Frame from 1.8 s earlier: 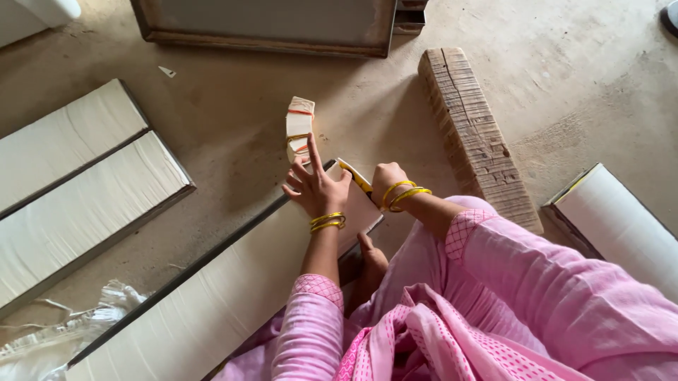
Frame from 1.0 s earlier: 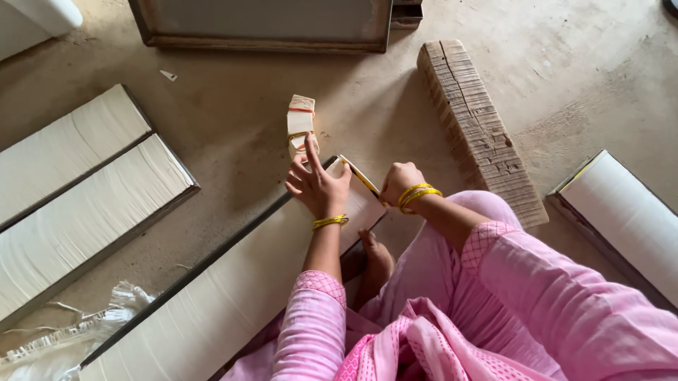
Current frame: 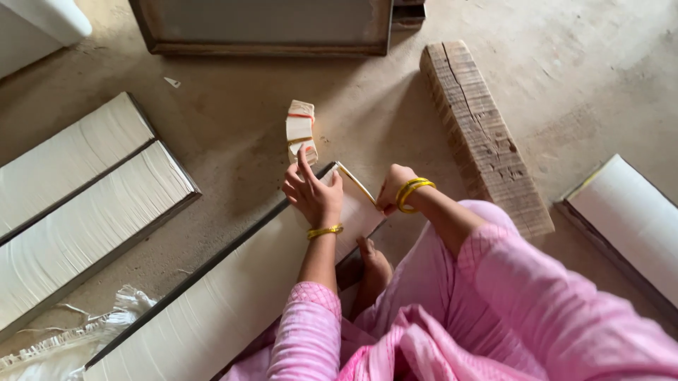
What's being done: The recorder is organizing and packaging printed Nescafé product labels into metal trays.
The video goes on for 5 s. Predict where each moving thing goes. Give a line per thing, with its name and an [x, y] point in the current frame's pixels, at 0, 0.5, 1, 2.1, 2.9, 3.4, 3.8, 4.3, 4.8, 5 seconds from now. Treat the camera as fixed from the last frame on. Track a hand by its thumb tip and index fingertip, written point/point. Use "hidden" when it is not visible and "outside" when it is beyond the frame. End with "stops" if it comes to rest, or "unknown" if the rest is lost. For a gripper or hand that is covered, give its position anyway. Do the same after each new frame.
rubber-banded label bundle: [301, 130] [301, 130] [301, 130] [301, 130] [301, 130] [305, 122] [330, 155] [364, 155] [372, 203] [326, 127]
thin stack of yellow labels: [357, 184] [357, 198] [358, 199] [356, 193] hidden hidden hidden hidden hidden hidden
left hand: [335, 174]/[301, 147] [345, 178]/[309, 147] [356, 181]/[301, 147] [343, 186]/[294, 144] [340, 189]/[302, 154] [320, 134]/[293, 100] [332, 173]/[326, 146] [367, 189]/[365, 165] [376, 210]/[385, 192] [354, 164]/[348, 139]
right hand: [382, 203]/[386, 199] [345, 177]/[347, 175] [343, 176]/[346, 173] [367, 205]/[372, 203] [380, 222]/[386, 220] [368, 163]/[376, 167] [426, 106]/[418, 104] [432, 98]/[422, 100] [445, 99]/[435, 99] [441, 104]/[430, 104]

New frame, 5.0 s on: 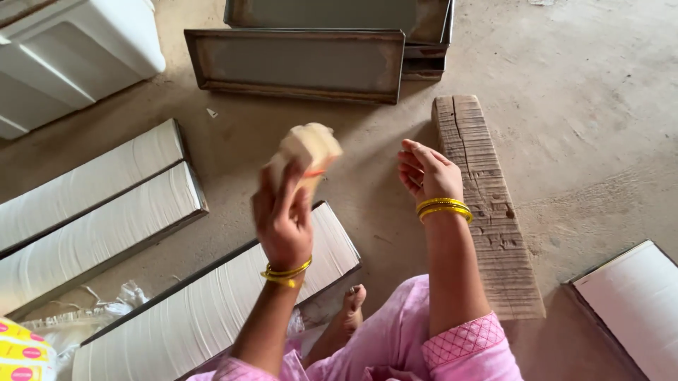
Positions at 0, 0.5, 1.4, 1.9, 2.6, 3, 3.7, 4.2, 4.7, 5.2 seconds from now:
metal tray filled with labels: [215, 300] [215, 300] [215, 300] [271, 280] [292, 269] [292, 282] [292, 282] [314, 258] [300, 262] [285, 268]
rubber-banded label bundle: [304, 161] [352, 228] outside outside [179, 320] outside [46, 345] [154, 325] [138, 316] [151, 283]
left hand: [321, 196]/[317, 174] [359, 238]/[364, 217] outside outside [158, 325]/[156, 315] outside [65, 366]/[24, 353] [159, 340]/[142, 319] [157, 338]/[125, 325] [171, 297]/[143, 273]
right hand: [414, 146]/[406, 145] [412, 148]/[405, 147] [284, 310]/[300, 308] [366, 193]/[389, 191] [394, 175]/[421, 182] [428, 130]/[423, 123] [432, 155]/[432, 147] [413, 187]/[427, 190] [397, 188]/[413, 184] [389, 189]/[406, 184]

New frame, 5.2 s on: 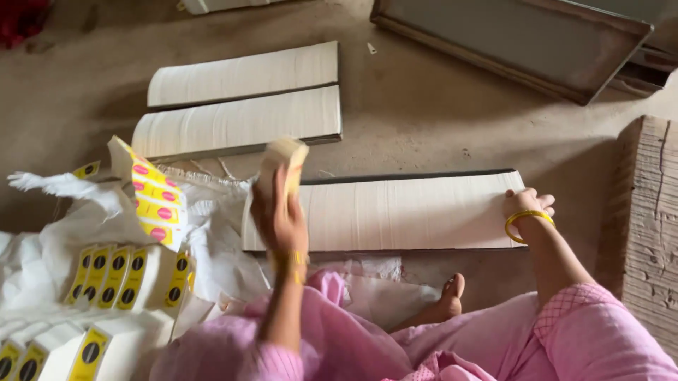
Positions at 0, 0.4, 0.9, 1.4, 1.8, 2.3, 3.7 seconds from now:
metal tray filled with labels: [383, 213] [378, 208] [380, 205] [380, 208] [376, 201] [387, 196] [414, 185]
rubber-banded label bundle: [282, 171] [324, 178] [359, 151] [373, 134] [410, 196] [464, 150] [584, 207]
left hand: [296, 189]/[286, 160] [323, 197]/[322, 172] [353, 185]/[349, 161] [375, 171]/[373, 156] [400, 208]/[412, 184] [445, 185]/[456, 161] [533, 214]/[573, 197]
right hand: [507, 188]/[525, 191] [502, 190]/[520, 193] [502, 186]/[519, 190] [500, 189]/[516, 192] [501, 187]/[514, 188] [513, 187]/[506, 187] outside

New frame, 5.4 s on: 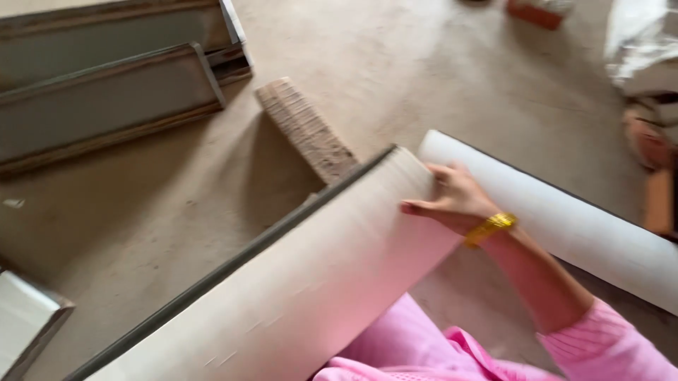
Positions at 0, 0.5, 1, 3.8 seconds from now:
metal tray filled with labels: [286, 291] [452, 348] [367, 225] [468, 164]
right hand: [402, 212]/[411, 187] [637, 292]/[631, 275] [543, 187]/[540, 189] [253, 350]/[264, 359]

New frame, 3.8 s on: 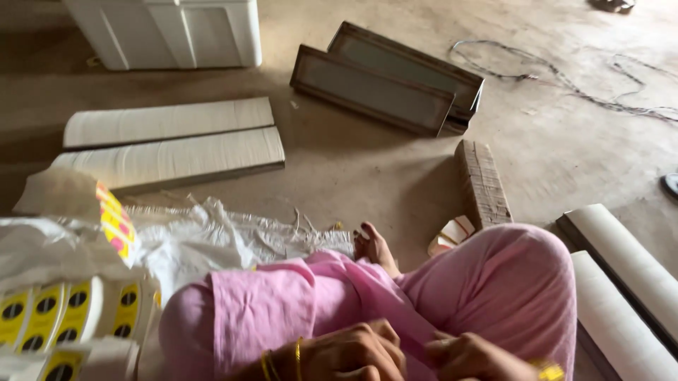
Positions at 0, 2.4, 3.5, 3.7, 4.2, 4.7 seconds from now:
empty metal tray: [371, 91] [353, 100] [309, 209] [306, 212] [297, 220] [301, 216]
wooden block: [484, 188] [484, 188] [440, 205] [433, 207] [374, 177] [335, 162]
left hand: outside [378, 67]/[340, 68] [359, 220]/[357, 220] [357, 220]/[357, 219] [339, 232]/[340, 227] [276, 252]/[270, 249]
right hand: [352, 252]/[350, 266] [454, 275]/[451, 259] unknown

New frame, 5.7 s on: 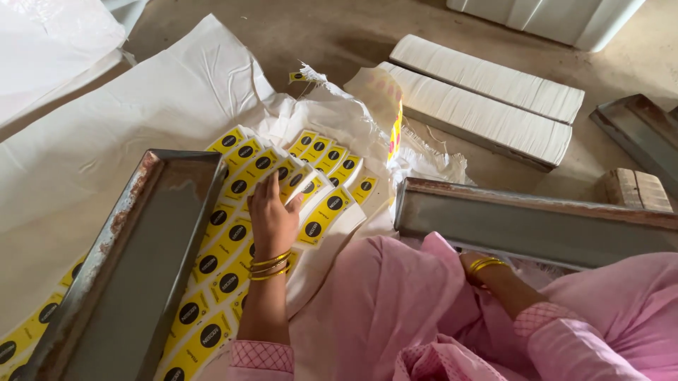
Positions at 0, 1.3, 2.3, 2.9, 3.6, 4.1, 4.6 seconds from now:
empty metal tray: [546, 228] [546, 228] [546, 228] [546, 228] [546, 228] [546, 228] [602, 253]
stack of yellow Nescafé labels: [304, 193] [290, 225] [420, 278] [411, 291] [414, 286] [427, 276] [487, 224]
left hand: [301, 198]/[278, 173] [280, 202]/[280, 176] [407, 295]/[397, 261] [371, 311]/[361, 276] [395, 311]/[378, 276] [424, 289]/[407, 255] [419, 215]/[422, 198]
right hand: [458, 264]/[461, 265] [296, 208]/[303, 204] [431, 285]/[432, 267] [419, 297]/[410, 273] [419, 293]/[409, 270] [423, 288]/[412, 264] [502, 233]/[504, 229]

